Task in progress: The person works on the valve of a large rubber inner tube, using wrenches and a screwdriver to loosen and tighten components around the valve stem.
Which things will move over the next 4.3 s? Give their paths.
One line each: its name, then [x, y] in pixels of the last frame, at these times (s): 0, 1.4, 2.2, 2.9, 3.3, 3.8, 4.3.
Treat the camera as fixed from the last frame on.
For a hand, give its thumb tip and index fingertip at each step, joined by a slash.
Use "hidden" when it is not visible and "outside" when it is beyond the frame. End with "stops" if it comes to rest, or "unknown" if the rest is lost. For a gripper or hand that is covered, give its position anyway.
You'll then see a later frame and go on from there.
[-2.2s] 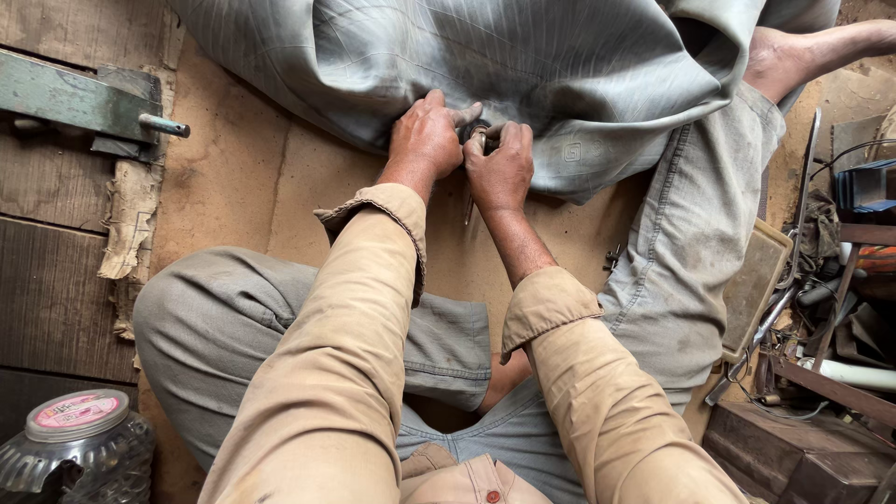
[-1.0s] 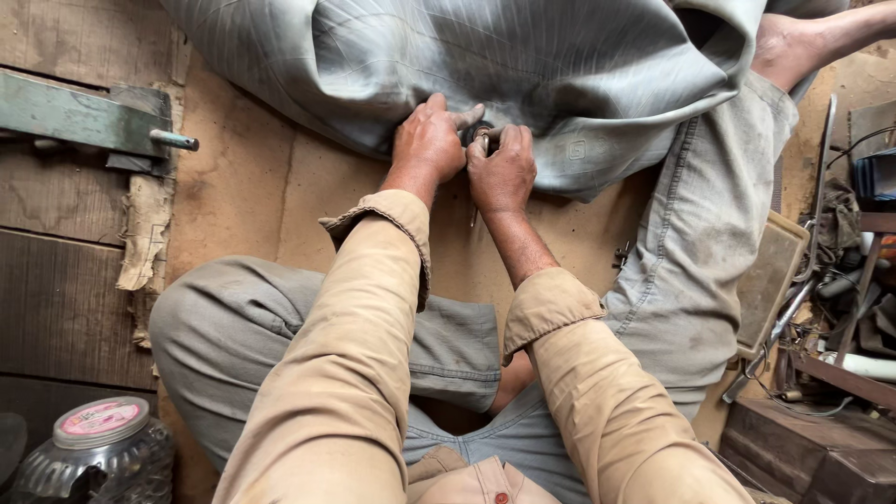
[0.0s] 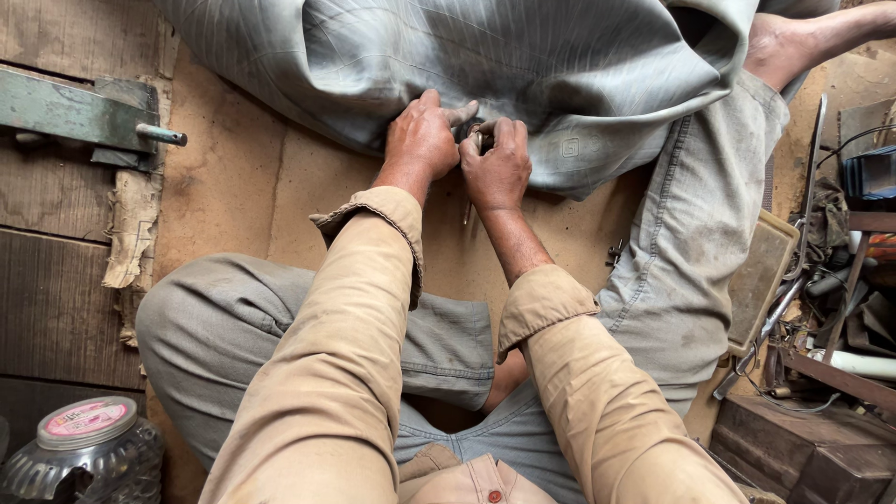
large grey rubber inner tube with valve stem: [483, 63] [480, 60] [479, 83] [519, 54] [523, 50] [468, 7] [458, 14]
small dark open-ended wrench: hidden hidden hidden hidden [644, 324] [689, 348] [740, 376]
left hand: [457, 142]/[475, 108] [455, 140]/[473, 110] [472, 157]/[454, 107] [448, 159]/[451, 111] [448, 168]/[448, 122] [458, 161]/[446, 137] [480, 147]/[485, 157]
right hand: [474, 137]/[485, 137] [471, 133]/[485, 142] [620, 196]/[618, 186] [732, 381]/[733, 377] [652, 344]/[669, 337] [665, 327]/[655, 328] [750, 400]/[750, 397]

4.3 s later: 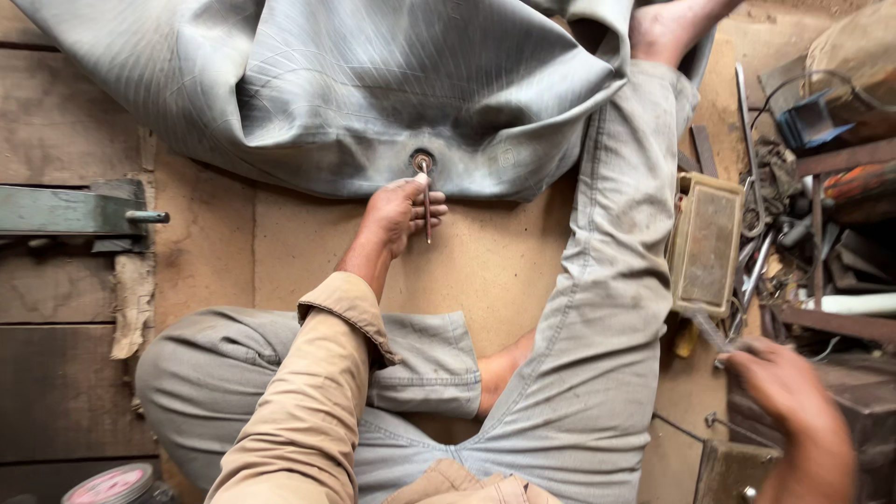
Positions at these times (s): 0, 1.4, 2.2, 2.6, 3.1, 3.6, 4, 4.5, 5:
large grey rubber inner tube with valve stem: [378, 77] [362, 71] [356, 79] [360, 82] stops
small dark open-ended wrench: [714, 336] [485, 184] [471, 195] [476, 168] [456, 212] [475, 167] [441, 138] [418, 135] [460, 217]
left hand: [422, 177]/[430, 186] [419, 187]/[443, 201] [419, 188]/[441, 203] [423, 190]/[443, 208] [425, 193]/[443, 210] stops
right hand: [728, 356]/[730, 355] [507, 196]/[500, 195] [490, 205]/[485, 203] [494, 166]/[492, 159] [465, 242]/[461, 242] [499, 168]/[499, 156] [460, 114]/[458, 112] [428, 105]/[419, 106] [462, 240]/[459, 238]

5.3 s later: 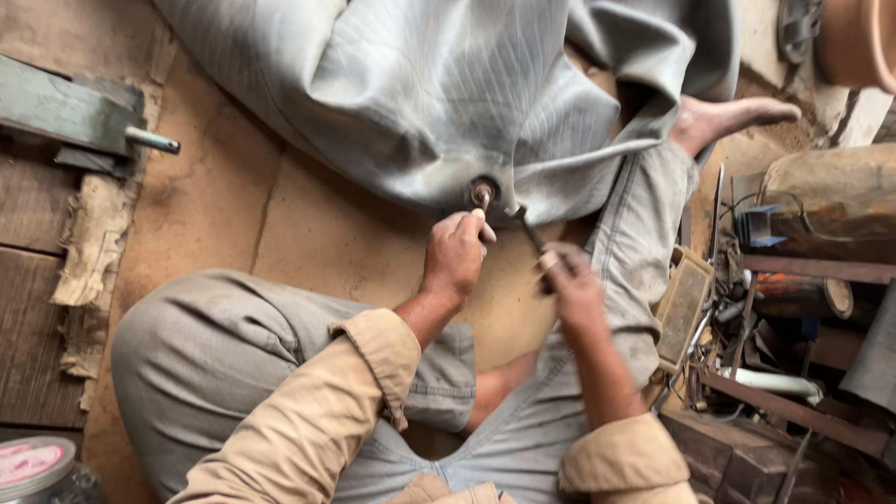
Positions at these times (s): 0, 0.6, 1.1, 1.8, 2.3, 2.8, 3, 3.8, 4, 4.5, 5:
small dark open-ended wrench: [533, 238] [505, 162] [528, 180] [500, 155] [497, 238] [544, 188] [522, 173] [486, 160] [523, 174] [576, 190] [480, 174]
right hand: [541, 256]/[537, 249] [526, 137]/[510, 145] [545, 166]/[547, 160] [509, 131]/[506, 131] [503, 272]/[501, 262] [589, 195]/[588, 182] [554, 156]/[548, 152] [471, 127]/[473, 125] [552, 138]/[551, 138] [620, 181]/[621, 174] [468, 149]/[464, 137]

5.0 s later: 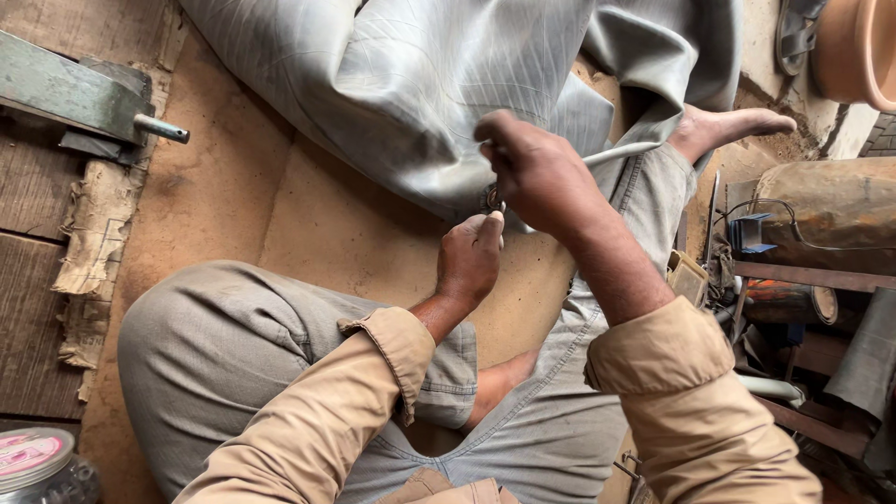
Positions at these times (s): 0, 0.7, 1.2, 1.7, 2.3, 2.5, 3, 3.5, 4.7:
small dark open-ended wrench: [496, 171] [514, 164] [525, 160] [540, 189] [536, 196] [533, 192] [540, 191] [547, 191] [516, 171]
right hand: [484, 145]/[481, 133] [451, 193]/[435, 172] [530, 114]/[524, 107] [565, 170]/[568, 173] [536, 196]/[547, 182] [534, 194]/[560, 194] [498, 242]/[477, 249] [544, 198]/[575, 190] [515, 191]/[533, 154]

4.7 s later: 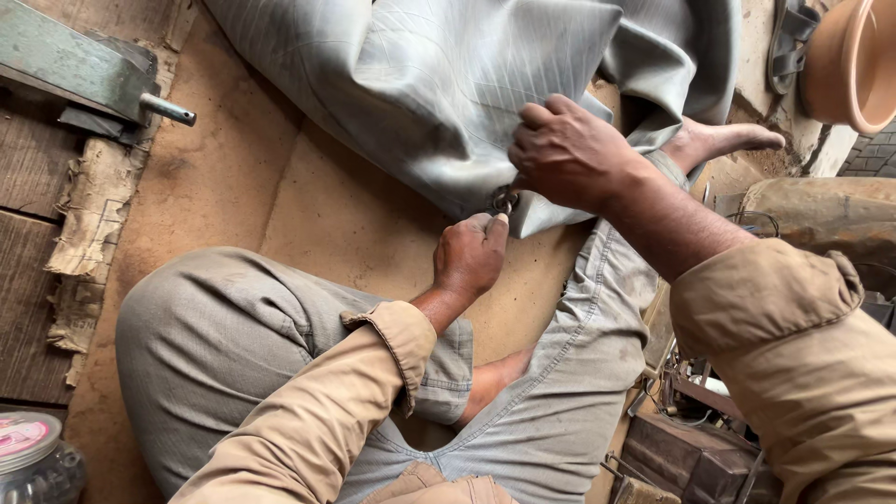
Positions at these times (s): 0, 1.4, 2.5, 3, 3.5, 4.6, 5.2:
large grey rubber inner tube with valve stem: [476, 84] [470, 97] [476, 91] [471, 91] [465, 44] [473, 32] [463, 36]
small dark open-ended wrench: [521, 176] [545, 200] [514, 185] [506, 185] [515, 194] [511, 195] [518, 205]
left hand: [501, 215]/[497, 240] [492, 213]/[499, 226] [502, 220]/[491, 237] [503, 221]/[490, 236] [501, 218]/[488, 234] [491, 223]/[479, 241] [494, 231]/[481, 247]
right hand: [518, 196]/[538, 161] [552, 203]/[569, 197] [524, 186]/[533, 179] [504, 182]/[523, 177] [509, 206]/[534, 188] [514, 197]/[537, 192] [506, 217]/[537, 210]

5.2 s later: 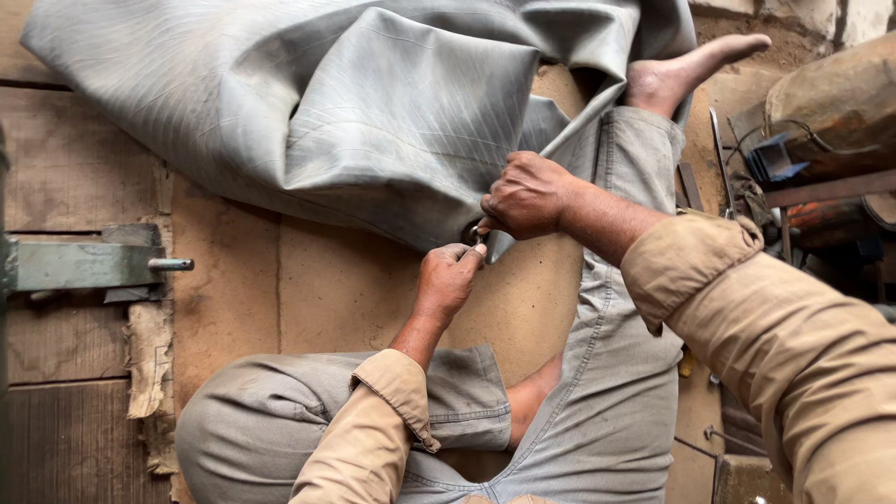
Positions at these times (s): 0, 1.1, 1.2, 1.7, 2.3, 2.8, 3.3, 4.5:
large grey rubber inner tube with valve stem: [378, 98] [393, 119] [400, 115] [404, 111] [432, 104] [457, 98] [431, 100] [387, 111]
small dark open-ended wrench: [490, 217] [519, 236] [515, 231] [501, 244] [518, 282] stops
left hand: [484, 247]/[482, 264] [415, 219]/[415, 192] [415, 221]/[415, 192] [452, 252]/[448, 263] [448, 258]/[452, 249] [465, 247]/[474, 173] [449, 199]/[450, 185] [453, 207]/[468, 177]
right hand: [485, 231]/[515, 211] [502, 234]/[509, 250] [499, 233]/[507, 249] [485, 242]/[489, 259] [464, 283]/[447, 295] [457, 303]/[451, 298] [448, 300]/[445, 293] [433, 278]/[437, 274]

